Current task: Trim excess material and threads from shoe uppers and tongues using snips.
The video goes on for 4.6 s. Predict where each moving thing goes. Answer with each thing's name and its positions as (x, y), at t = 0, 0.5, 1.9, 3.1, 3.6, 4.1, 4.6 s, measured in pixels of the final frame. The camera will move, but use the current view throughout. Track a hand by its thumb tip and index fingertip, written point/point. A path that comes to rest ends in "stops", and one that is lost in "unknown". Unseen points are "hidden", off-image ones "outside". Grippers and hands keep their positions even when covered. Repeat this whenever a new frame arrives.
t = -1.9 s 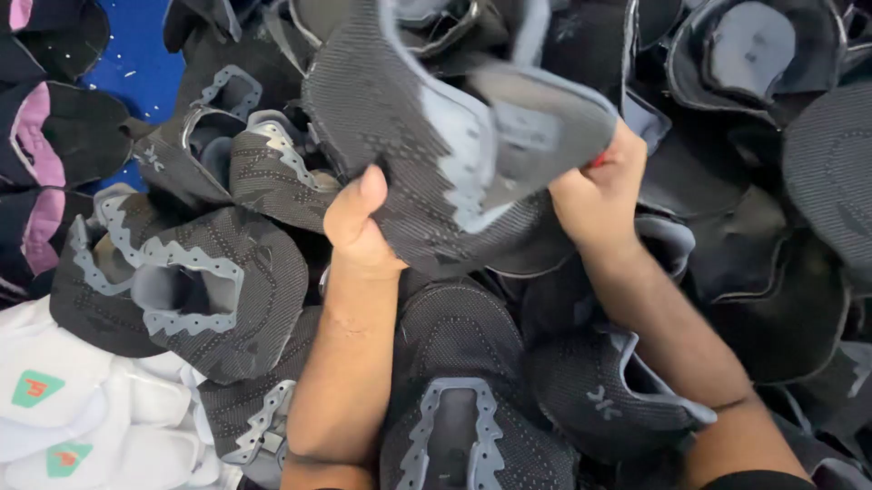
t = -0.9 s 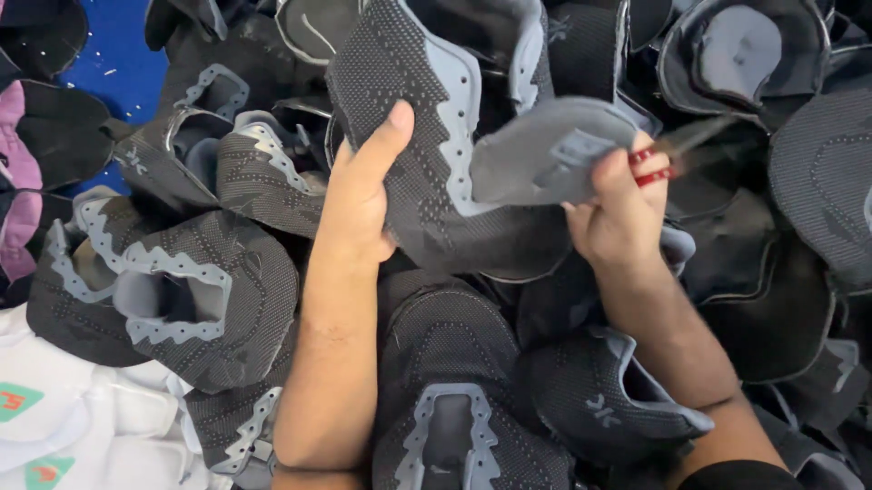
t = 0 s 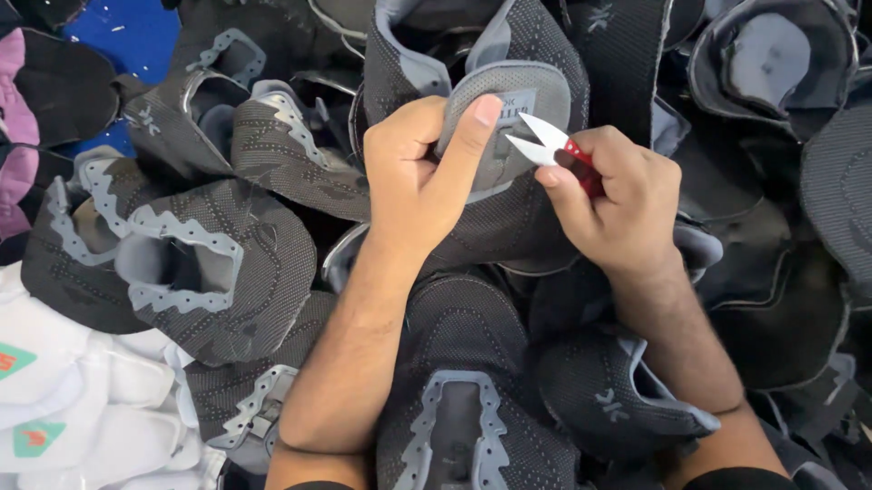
black knit shoe upper with grey tongue: (477, 129) (477, 127) (478, 134) (476, 126) (476, 128) (493, 120) (488, 116)
red-handled thread snips: (561, 150) (573, 160) (586, 168) (572, 156) (598, 151) (556, 169) (583, 166)
left hand: (485, 107)/(490, 117) (498, 123)/(496, 147) (462, 92)/(486, 129) (486, 101)/(502, 118) (447, 85)/(482, 110) (482, 94)/(501, 124) (453, 87)/(488, 103)
right hand: (538, 169)/(572, 162) (535, 177)/(588, 168) (551, 180)/(598, 174) (538, 171)/(592, 174) (569, 164)/(608, 171) (531, 188)/(584, 184) (548, 180)/(601, 176)

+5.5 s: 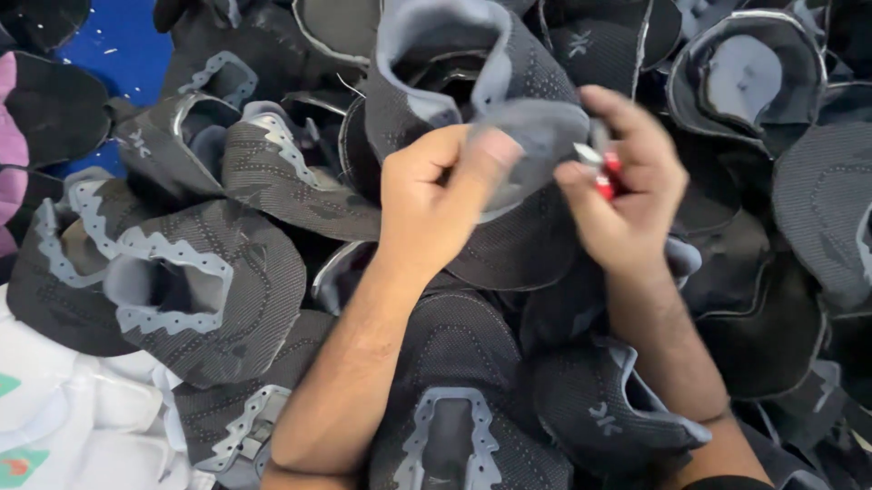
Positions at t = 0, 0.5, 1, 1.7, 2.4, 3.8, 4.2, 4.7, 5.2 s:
black knit shoe upper with grey tongue: (477, 136) (486, 142) (494, 137) (502, 131) (470, 85) (451, 84) stops
red-handled thread snips: (599, 167) (637, 149) (669, 141) (689, 153) (673, 147) (547, 151) (553, 141) (537, 148) (558, 130)
left hand: (474, 126)/(507, 130) (454, 126)/(425, 88) (399, 98)/(407, 98) (477, 144)/(468, 121) (494, 163)/(469, 73) (492, 146)/(502, 135) (492, 134)/(434, 52) (470, 119)/(476, 118) (478, 142)/(465, 70)
right hand: (561, 162)/(595, 107) (602, 143)/(594, 144) (635, 132)/(619, 140) (679, 128)/(636, 117) (648, 130)/(606, 114) (523, 167)/(554, 157) (536, 154)/(562, 151) (517, 162)/(549, 156) (534, 139)/(565, 138)

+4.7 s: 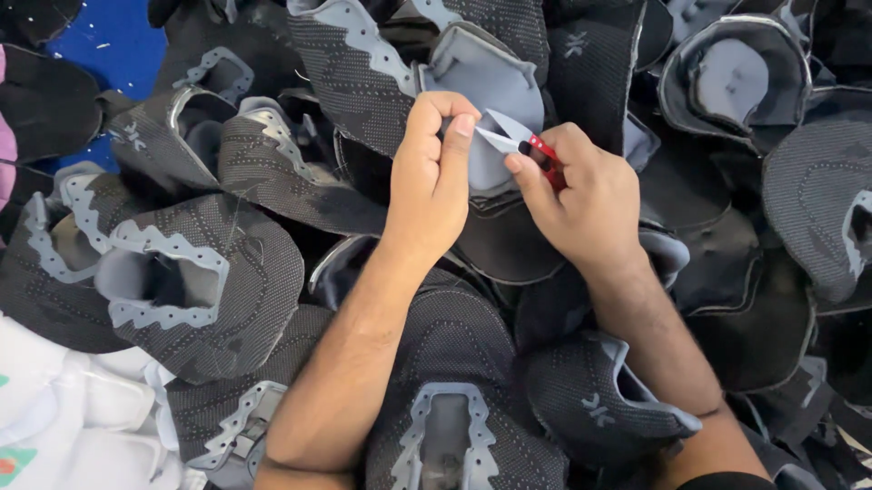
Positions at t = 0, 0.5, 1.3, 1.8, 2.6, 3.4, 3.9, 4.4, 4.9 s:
black knit shoe upper with grey tongue: (436, 82) (438, 82) (438, 84) (432, 86) (439, 80) (430, 81) (430, 81) (452, 106) (461, 118)
red-handled thread snips: (529, 147) (549, 129) (559, 135) (565, 136) (578, 153) (540, 159) (539, 158) (682, 137) (691, 137)
left hand: (462, 117)/(469, 116) (470, 140)/(457, 68) (469, 152)/(438, 58) (492, 147)/(492, 132) (504, 157)/(505, 139) (488, 141)/(483, 136) (496, 143)/(488, 139) (533, 246)/(537, 247) (566, 299)/(560, 161)
right hand: (509, 161)/(541, 154) (526, 138)/(556, 137) (551, 144)/(562, 160) (555, 145)/(566, 156) (539, 152)/(537, 160) (512, 179)/(555, 164) (525, 163)/(553, 177) (594, 132)/(629, 167) (611, 127)/(642, 158)

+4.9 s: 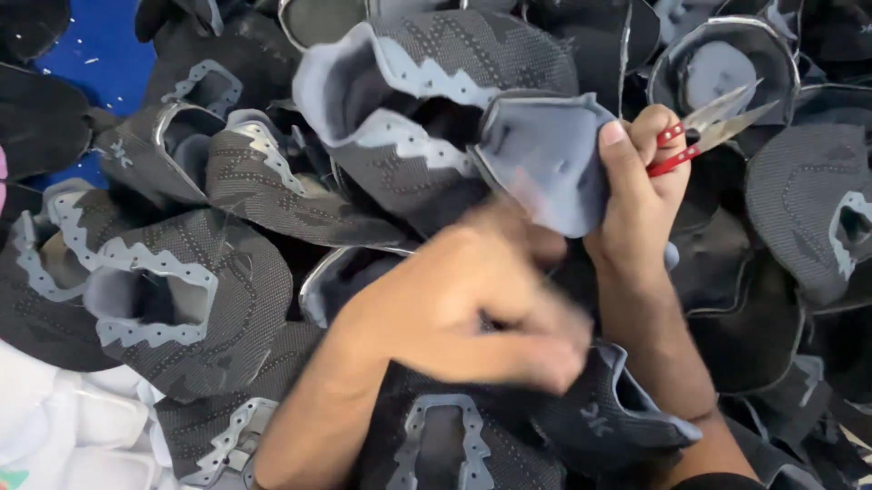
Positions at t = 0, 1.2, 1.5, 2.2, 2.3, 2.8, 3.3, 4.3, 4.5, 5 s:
black knit shoe upper with grey tongue: (456, 122) (436, 128) (441, 130) (438, 129) (436, 130) (438, 123) (434, 122) (436, 115) (437, 118) (444, 133)
red-handled thread snips: (688, 139) (571, 184) (537, 179) (536, 177) (534, 177) (528, 168) (526, 170) (512, 176) (508, 173) (609, 166)
left hand: (566, 305)/(558, 165) (456, 144)/(447, 139) (456, 144)/(449, 138) (466, 159)/(466, 150) (466, 158)/(467, 152) (463, 160)/(463, 155) (445, 146)/(450, 140) (450, 146)/(448, 142) (452, 152)/(452, 148) (407, 124)/(425, 109)
right hand: (608, 129)/(639, 161) (556, 164)/(560, 162) (513, 188)/(548, 180) (510, 183)/(537, 174) (509, 181)/(537, 175) (503, 172)/(532, 177) (499, 177)/(531, 176) (489, 188)/(523, 180) (486, 185)/(520, 182) (554, 141)/(618, 156)

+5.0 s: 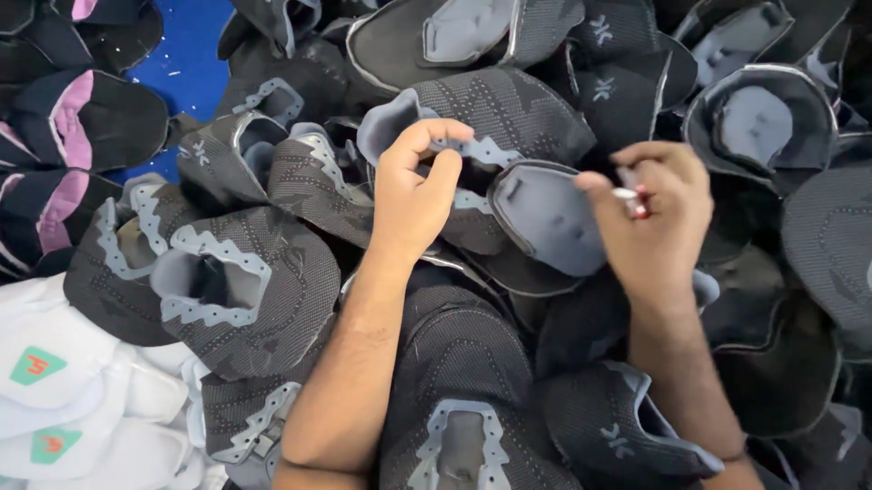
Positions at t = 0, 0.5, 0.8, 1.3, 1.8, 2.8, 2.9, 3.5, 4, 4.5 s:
black knit shoe upper with grey tongue: (484, 163) (496, 171) (499, 181) (493, 188) (486, 185) (490, 186) (487, 187) (490, 199) (489, 197) (506, 152)
red-handled thread snips: (632, 199) (654, 209) (602, 235) (585, 265) (547, 273) (546, 237) (561, 234) (543, 230) (554, 213) (695, 197)
left hand: (452, 154)/(469, 142) (463, 182)/(496, 129) (474, 196)/(507, 138) (499, 190)/(517, 134) (479, 175)/(486, 124) (508, 190)/(505, 177) (496, 182)/(501, 162) (466, 167)/(458, 126) (471, 165)/(469, 124) (424, 157)/(408, 94)
right hand: (583, 175)/(641, 191) (613, 199)/(596, 224) (546, 235)/(551, 228) (551, 262)/(592, 261) (515, 251)/(551, 262) (525, 239)/(549, 235) (518, 233)/(550, 230) (525, 229)/(512, 211) (515, 218)/(514, 211) (633, 165)/(650, 159)

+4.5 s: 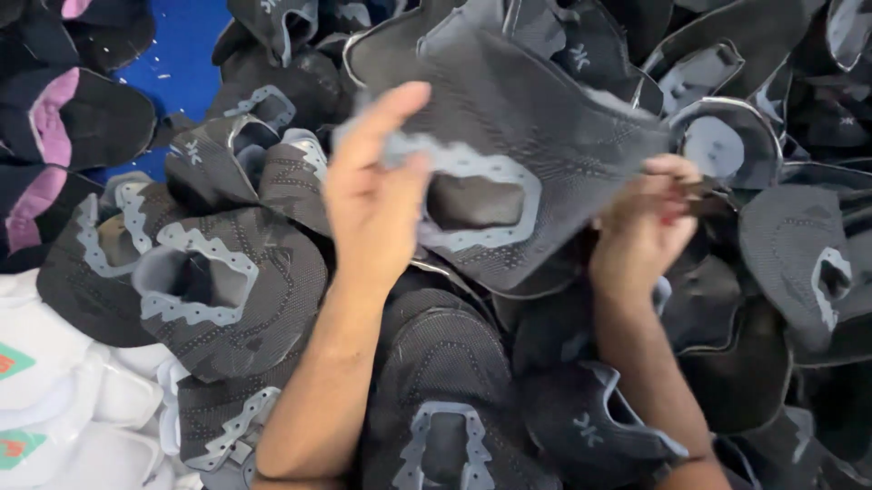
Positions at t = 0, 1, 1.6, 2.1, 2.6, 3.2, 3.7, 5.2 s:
black knit shoe upper with grey tongue: (504, 163) (541, 198) (539, 194) (513, 194) (504, 181) (513, 178) (369, 156) (619, 234)
red-handled thread snips: (672, 211) (678, 200) (629, 210) (614, 219) (606, 220) (627, 197) (590, 246) hidden
left hand: (432, 164)/(418, 106) (463, 185)/(491, 154) (469, 294)/(529, 233) (415, 196)/(500, 150) (379, 164)/(480, 141) (411, 152)/(484, 135) (329, 157)/(407, 142) (505, 214)/(512, 182)
right hand: (617, 180)/(631, 177) (625, 186)/(637, 151) (586, 204)/(579, 187) (591, 222)/(582, 182) (591, 213)/(589, 203) (607, 204)/(605, 192) (537, 247)/(547, 235) (632, 197)/(591, 171)

